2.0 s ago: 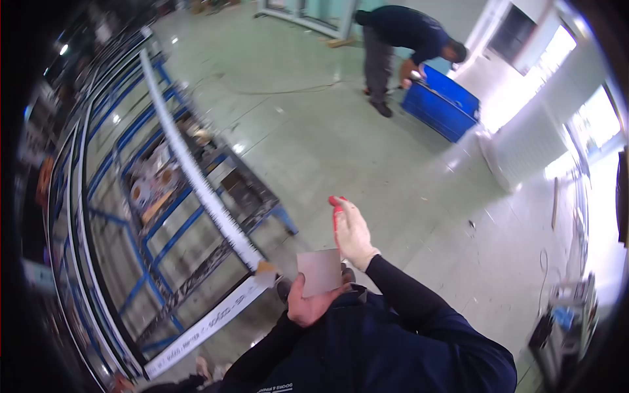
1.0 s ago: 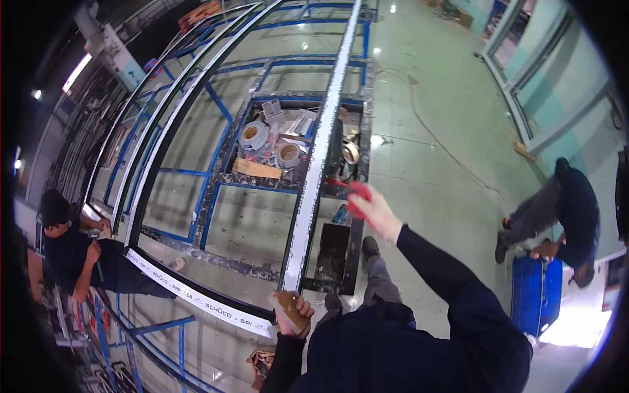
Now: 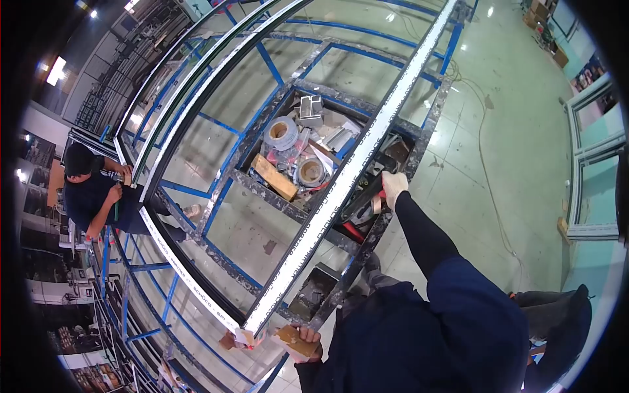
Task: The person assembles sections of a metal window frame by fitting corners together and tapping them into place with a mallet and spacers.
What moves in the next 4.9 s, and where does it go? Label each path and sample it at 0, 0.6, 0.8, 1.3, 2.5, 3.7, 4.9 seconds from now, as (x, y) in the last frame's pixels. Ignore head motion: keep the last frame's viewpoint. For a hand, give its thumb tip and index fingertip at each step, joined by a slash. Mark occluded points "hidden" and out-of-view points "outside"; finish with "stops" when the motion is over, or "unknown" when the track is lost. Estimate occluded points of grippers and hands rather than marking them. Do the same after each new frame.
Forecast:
black C-clamp with steel screw: (366, 196) (381, 206) (396, 217) (436, 290) (298, 378) (247, 363) (241, 363)
left hand: (283, 333)/(295, 325) (278, 342)/(293, 337) (286, 342)/(298, 338) (265, 326)/(286, 330) (228, 326)/(241, 321) (227, 325)/(240, 317) (240, 336)/(242, 323)
right hand: (385, 172)/(384, 179) (405, 182)/(403, 184) (433, 176)/(425, 178) (464, 276)/(453, 249) (290, 383)/(298, 370) (235, 371)/(230, 362) (229, 372)/(220, 363)

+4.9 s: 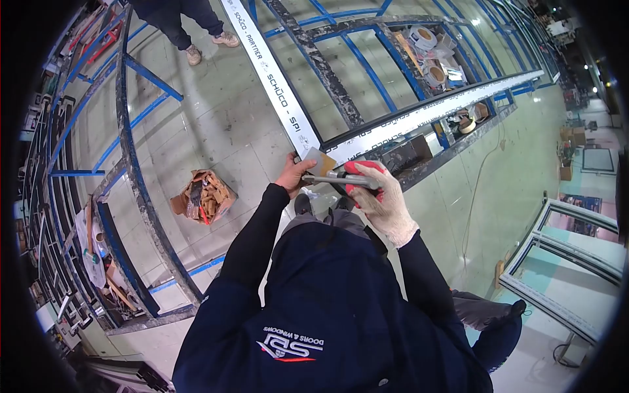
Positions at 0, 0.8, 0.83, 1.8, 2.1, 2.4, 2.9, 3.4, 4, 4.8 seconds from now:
black C-clamp with steel screw: (352, 187) (336, 170) (336, 171) (335, 174) (334, 174) (335, 174) (336, 173) (338, 173) (341, 171) (346, 172)
left hand: (314, 162)/(300, 153) (313, 161)/(300, 152) (313, 161)/(301, 152) (312, 161)/(299, 152) (312, 161)/(300, 153) (312, 160)/(299, 153) (316, 179)/(299, 169) (309, 177)/(301, 169) (374, 204)/(365, 182) (372, 210)/(346, 181)
right hand: (352, 190)/(351, 167) (333, 167)/(333, 149) (333, 168)/(332, 150) (330, 169)/(330, 150) (327, 169)/(330, 150) (329, 167)/(333, 155) (329, 166)/(334, 148) (329, 167)/(335, 145) (334, 166)/(338, 145) (349, 176)/(334, 143)

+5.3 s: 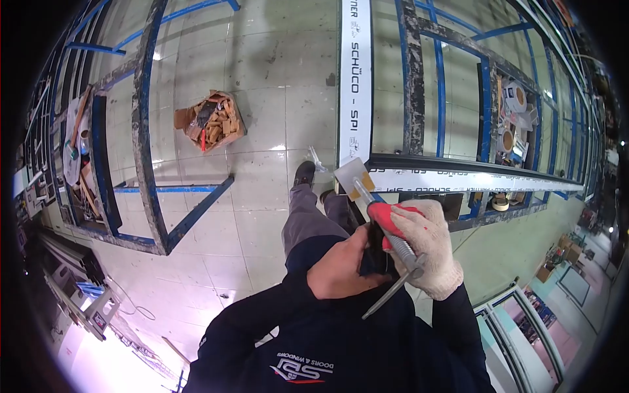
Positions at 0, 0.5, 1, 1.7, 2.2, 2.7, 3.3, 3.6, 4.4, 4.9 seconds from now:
black C-clamp with steel screw: (378, 246) (361, 238) (360, 235) (348, 241) (352, 239) (356, 237) (362, 234) stops
left hand: (386, 279)/(379, 221) (354, 279)/(364, 217) (357, 260)/(359, 214) (361, 261)/(359, 216) (366, 266)/(359, 215) (355, 272)/(350, 246) (359, 268)/(352, 247) (345, 249)/(343, 219) (341, 193)/(336, 174) (337, 190)/(328, 162)
right hand: (388, 243)/(385, 216) (371, 235)/(386, 209) (374, 230)/(392, 210) (341, 221)/(338, 212) (467, 236)/(470, 141) (404, 295)/(431, 195) (406, 256)/(455, 249) (442, 273)/(471, 242) (394, 259)/(398, 258) (424, 242)/(431, 245)

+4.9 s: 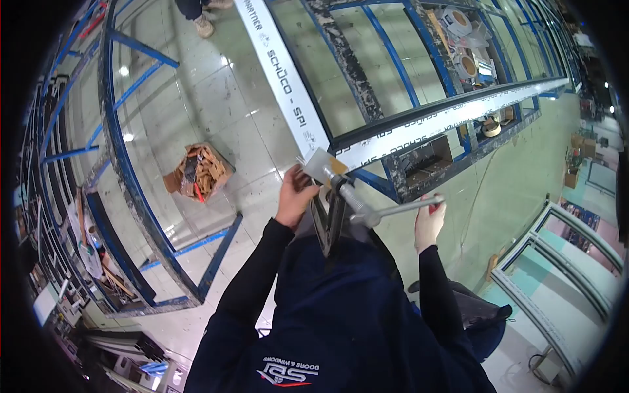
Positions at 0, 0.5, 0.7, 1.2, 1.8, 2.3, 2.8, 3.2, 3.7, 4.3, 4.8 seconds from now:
black C-clamp with steel screw: (334, 211) (334, 211) (334, 211) (334, 211) (334, 211) (334, 211) (334, 211) (333, 226) (337, 217) stops
small flat metal piece: (303, 178) hidden hidden hidden (304, 180) (303, 179) (289, 188) (292, 189) (296, 190) (302, 190) (301, 176)
left hand: (314, 184)/(298, 164) (339, 153)/(334, 143) (335, 151)/(331, 143) (341, 150)/(335, 135) (317, 183)/(306, 169) (320, 183)/(301, 170) (305, 191)/(291, 175) (346, 255)/(334, 226) (348, 253)/(335, 228) (312, 189)/(303, 178) (317, 182)/(309, 167)
right hand: (425, 197)/(435, 198) (429, 168)/(448, 183) (430, 167)/(448, 182) (431, 167)/(449, 182) (423, 183)/(442, 188) (414, 201)/(432, 198) (467, 165)/(471, 135) (358, 258)/(359, 236) (343, 210)/(342, 221) (449, 190)/(432, 176) (394, 250)/(393, 251)

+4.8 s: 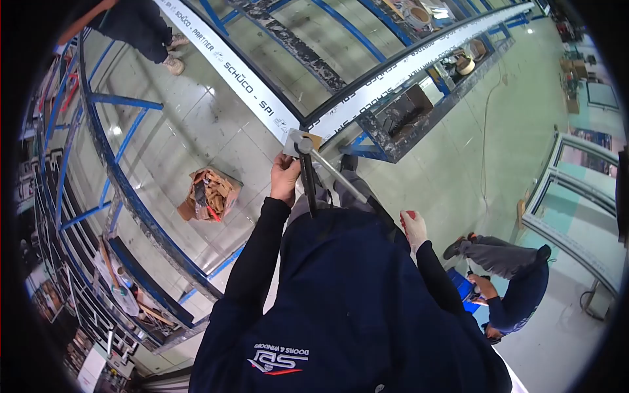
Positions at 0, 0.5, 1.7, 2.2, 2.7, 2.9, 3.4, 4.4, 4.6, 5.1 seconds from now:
left hand: (301, 162)/(293, 152) (255, 141)/(279, 141) (271, 146)/(292, 155) (279, 129)/(293, 123) (282, 122)/(301, 120) (275, 114)/(299, 110) (243, 105)/(259, 105) (304, 119)/(299, 111) stops
right hand: (403, 211)/(403, 213) (403, 198)/(401, 200) (407, 202)/(406, 203) (414, 204)/(413, 205) (422, 208)/(422, 208) (420, 211)/(419, 211) (412, 223)/(411, 227) (407, 235)/(404, 238) (411, 223)/(409, 224) (410, 229)/(408, 230)

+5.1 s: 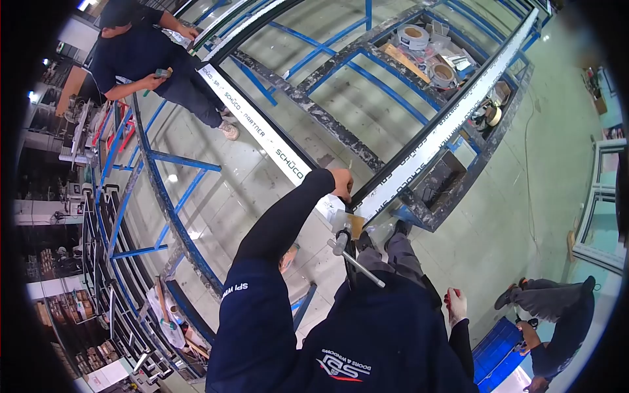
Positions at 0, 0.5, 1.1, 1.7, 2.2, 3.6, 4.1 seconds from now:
left hand: (349, 201)/(344, 194) (350, 202)/(344, 194) (327, 181)/(327, 176) (341, 310)/(342, 311) (331, 306)/(329, 307) (202, 104)/(200, 93) (198, 68)/(199, 66)
right hand: (450, 289)/(448, 291) (450, 290)/(448, 290) (448, 294)/(445, 296) (470, 254)/(468, 255) (441, 285)/(442, 287) (282, 172)/(288, 179) (211, 100)/(215, 103)

